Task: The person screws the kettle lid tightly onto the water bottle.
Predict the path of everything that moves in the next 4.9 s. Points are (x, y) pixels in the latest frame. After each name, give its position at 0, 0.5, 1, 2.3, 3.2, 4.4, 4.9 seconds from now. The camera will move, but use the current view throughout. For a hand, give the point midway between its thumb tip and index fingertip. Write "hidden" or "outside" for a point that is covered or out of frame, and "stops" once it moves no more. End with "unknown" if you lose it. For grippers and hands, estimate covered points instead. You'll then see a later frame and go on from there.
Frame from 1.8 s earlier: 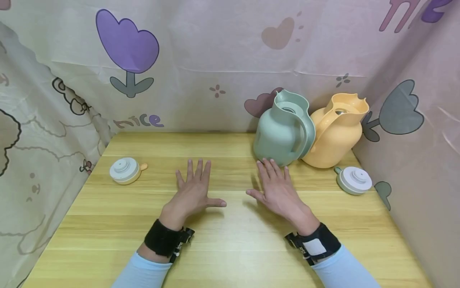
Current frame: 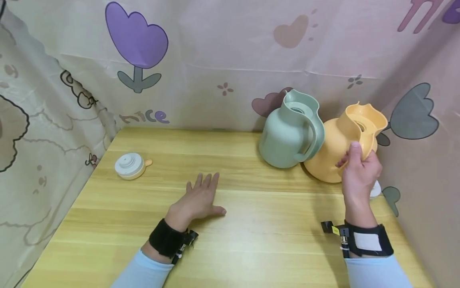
yellow thermos kettle: (341, 146) (339, 161) (341, 169) (272, 181) (233, 161) (224, 152) (224, 160)
right hand: (359, 147) (371, 168) (395, 186) (319, 179) (263, 160) (211, 176) (240, 177)

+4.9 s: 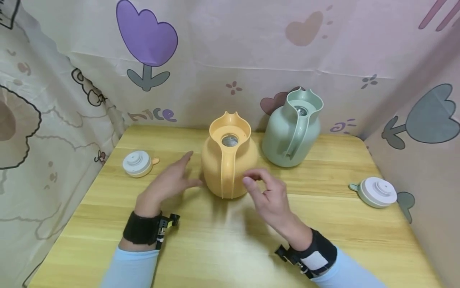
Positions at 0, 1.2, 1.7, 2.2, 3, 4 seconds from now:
yellow and white kettle lid: (137, 163) (148, 162) (171, 158) (228, 159) (251, 150) (225, 123)
left hand: (198, 165) (145, 155) (171, 153) (227, 157) (233, 153) (241, 179)
right hand: (248, 178) (275, 176) (275, 171) (264, 163) (260, 151) (227, 120)

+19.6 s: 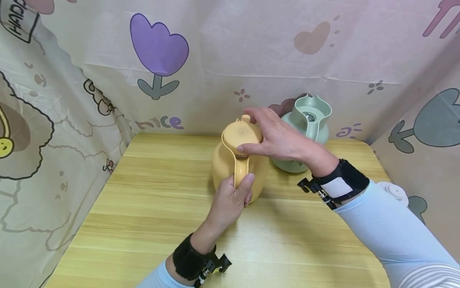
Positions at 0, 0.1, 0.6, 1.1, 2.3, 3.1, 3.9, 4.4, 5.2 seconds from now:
right hand: (245, 131) (245, 130) (242, 132) (239, 134) (239, 136) (239, 139) (237, 135) (235, 138) (242, 141)

